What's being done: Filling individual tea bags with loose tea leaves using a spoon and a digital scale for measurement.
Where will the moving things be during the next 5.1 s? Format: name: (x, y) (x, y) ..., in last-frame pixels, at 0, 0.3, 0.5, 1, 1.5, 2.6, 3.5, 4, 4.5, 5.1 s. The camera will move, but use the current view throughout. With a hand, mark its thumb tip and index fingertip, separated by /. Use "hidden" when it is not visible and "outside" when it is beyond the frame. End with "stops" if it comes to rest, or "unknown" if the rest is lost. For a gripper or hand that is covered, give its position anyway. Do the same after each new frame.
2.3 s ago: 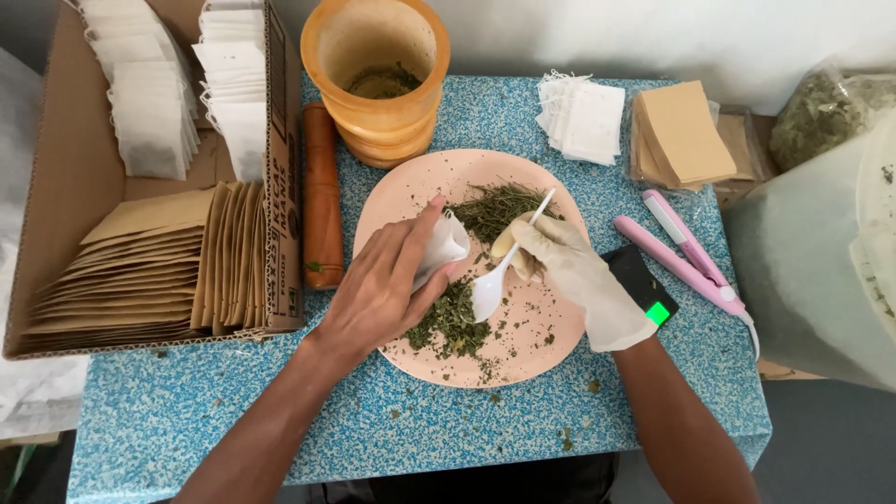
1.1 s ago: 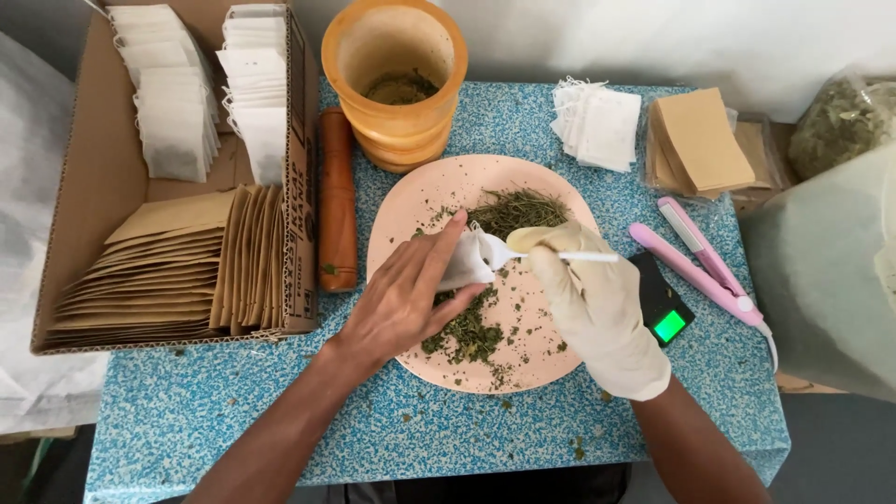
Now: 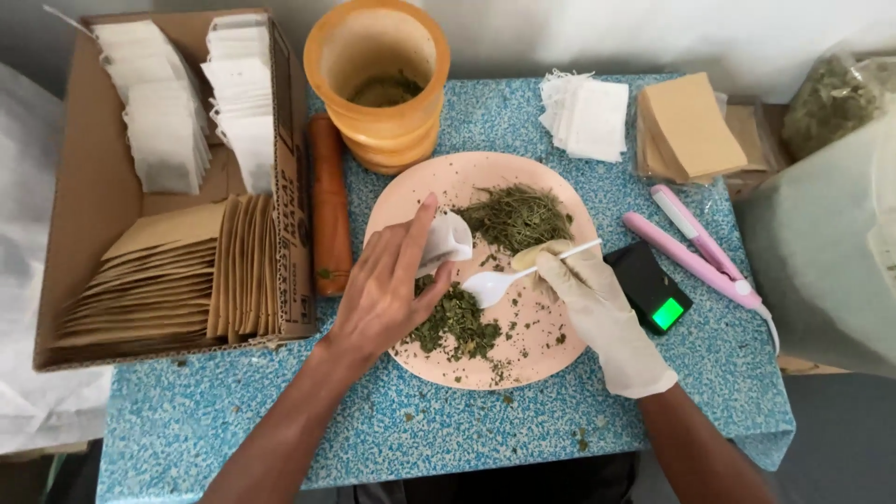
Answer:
white plastic spoon: (518, 274) (526, 268) (549, 253) (521, 250) (508, 297) (521, 324) stops
white drawstring tea bag: (444, 242) (445, 243) (450, 246) (449, 253) (448, 245) (465, 251) (473, 236) stops
left hand: (446, 262)/(433, 205) (450, 266)/(438, 202) (455, 273)/(440, 205) (457, 273)/(445, 205) (454, 267)/(442, 199) (449, 251)/(456, 240) (449, 247)/(449, 258) (447, 257)/(448, 252) (455, 260)/(448, 268) (458, 263)/(452, 271)
right hand: (544, 253)/(523, 277) (552, 242)/(528, 260) (587, 227)/(561, 239) (546, 260)/(522, 249) (531, 311)/(526, 292) (484, 237)/(485, 228) (473, 274)/(479, 238) (472, 272)/(473, 249) (474, 258)/(483, 248) (466, 273)/(471, 257)

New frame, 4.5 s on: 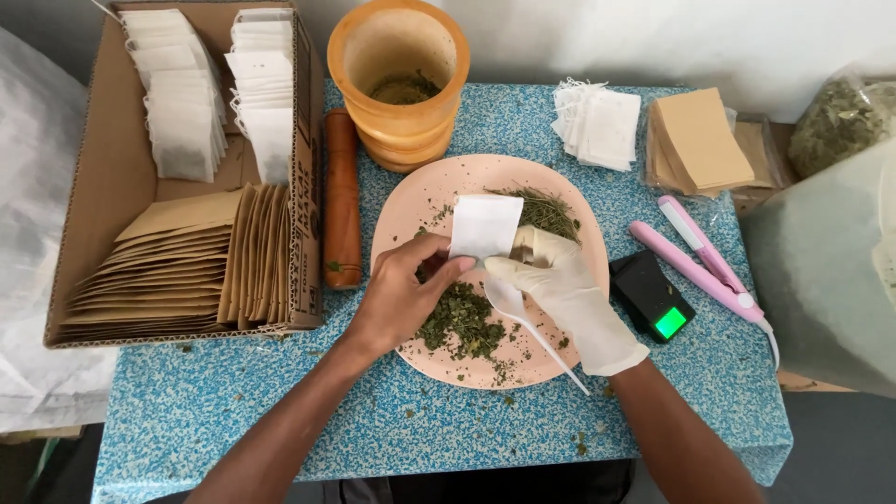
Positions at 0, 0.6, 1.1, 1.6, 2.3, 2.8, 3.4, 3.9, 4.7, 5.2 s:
white drawstring tea bag: (484, 232) (486, 237) (481, 231) (485, 237) (491, 249) (490, 244) (485, 251) (514, 269) (642, 271) (642, 271)
left hand: (468, 260)/(460, 268) (471, 263)/(465, 271) (470, 260)/(460, 267) (478, 266)/(468, 274) (476, 264)/(471, 260) (471, 263)/(466, 270) (468, 260)/(467, 265) (473, 273)/(479, 278) (464, 264)/(452, 289) (456, 251)/(460, 280)
right hand: (485, 260)/(494, 250) (478, 274)/(483, 259) (482, 272)/(489, 249) (482, 267)/(484, 253) (481, 267)/(483, 261) (484, 262)/(484, 257) (488, 257)/(491, 248) (523, 250)/(527, 244) (707, 246)/(714, 245) (678, 254)/(703, 251)

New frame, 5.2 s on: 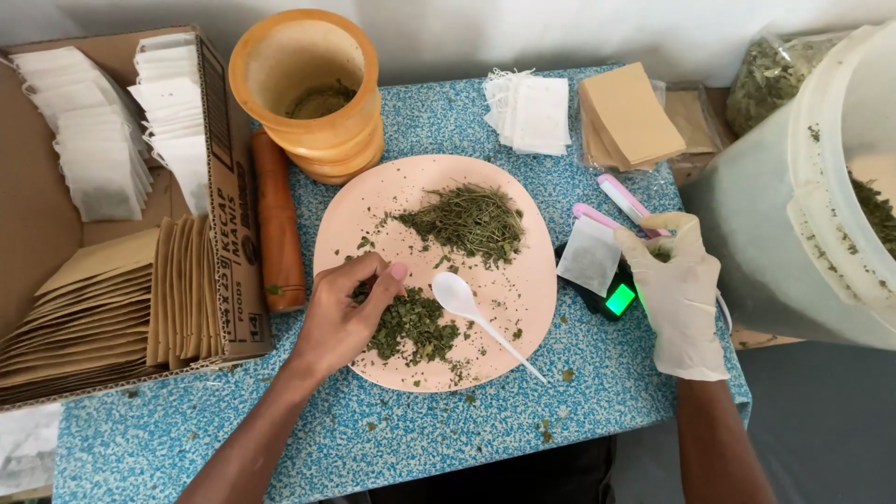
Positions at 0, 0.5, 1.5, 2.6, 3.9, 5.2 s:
white drawstring tea bag: (589, 255) (592, 255) (163, 126) (204, 176) (195, 181) (195, 181)
white drawstring tea bag: hidden hidden hidden hidden (506, 112) (545, 114)
left hand: (394, 261)/(403, 289) (398, 260)/(404, 291) (168, 152)/(155, 119) (187, 225)/(197, 238) (137, 176)/(123, 137) (507, 162)/(516, 146)
right hand: (622, 233)/(646, 227) (618, 236)/(638, 231) (195, 135)/(186, 118) (236, 142)/(221, 158) (194, 178)/(204, 159) (531, 157)/(552, 149)

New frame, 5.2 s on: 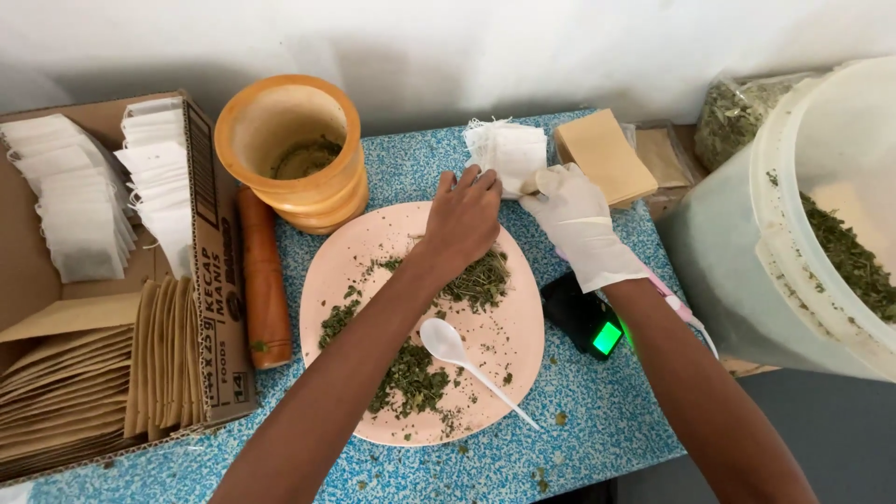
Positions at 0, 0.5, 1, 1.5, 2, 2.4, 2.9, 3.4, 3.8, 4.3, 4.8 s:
white drawstring tea bag: (521, 161) (517, 196) (405, 300) (383, 334) (406, 333) (399, 346) (393, 366) (386, 360) (389, 365) (399, 335) (401, 328)
left hand: (488, 204)/(496, 189) (508, 209)/(470, 135) (394, 293)/(400, 309) (386, 305)/(383, 340) (400, 322)/(392, 306) (394, 325)/(405, 316) (397, 326)/(403, 320) (403, 329)/(404, 329) (411, 342)/(415, 336) (412, 334)/(414, 320) (408, 333)/(412, 327)
right hand: (511, 198)/(531, 189) (537, 198)/(542, 181) (438, 288)/(439, 260) (406, 341)/(409, 322) (436, 312)/(437, 302) (417, 322)/(419, 274) (420, 327)/(411, 294) (417, 336)/(412, 315) (414, 347)/(406, 328) (431, 328)/(436, 306) (437, 331)/(440, 312)

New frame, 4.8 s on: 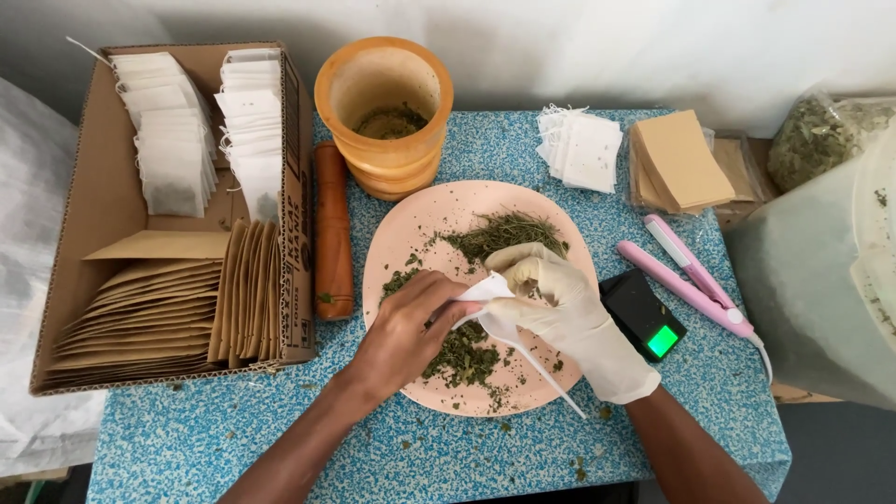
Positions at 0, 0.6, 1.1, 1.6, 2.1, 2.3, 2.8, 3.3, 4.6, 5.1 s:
white drawstring tea bag: (484, 295) (486, 287) (474, 309) (464, 349) (478, 349) (481, 349) (492, 338) (498, 290) (471, 296) (446, 279)
left hand: (472, 305)/(476, 300) (458, 295)/(466, 294) (468, 306)/(458, 263) (452, 283)/(461, 281) (462, 291)/(467, 237) (473, 307)/(488, 297) (464, 292)/(470, 291) (441, 270)/(445, 253) (481, 321)/(472, 263) (455, 299)/(445, 247)
right hand: (495, 309)/(500, 291) (498, 291)/(509, 283) (492, 308)/(496, 308) (486, 336)/(486, 329) (491, 322)/(500, 329) (488, 326)/(499, 334) (495, 309)/(512, 324) (521, 262)/(516, 276) (503, 280)/(493, 311) (514, 364)/(540, 357)

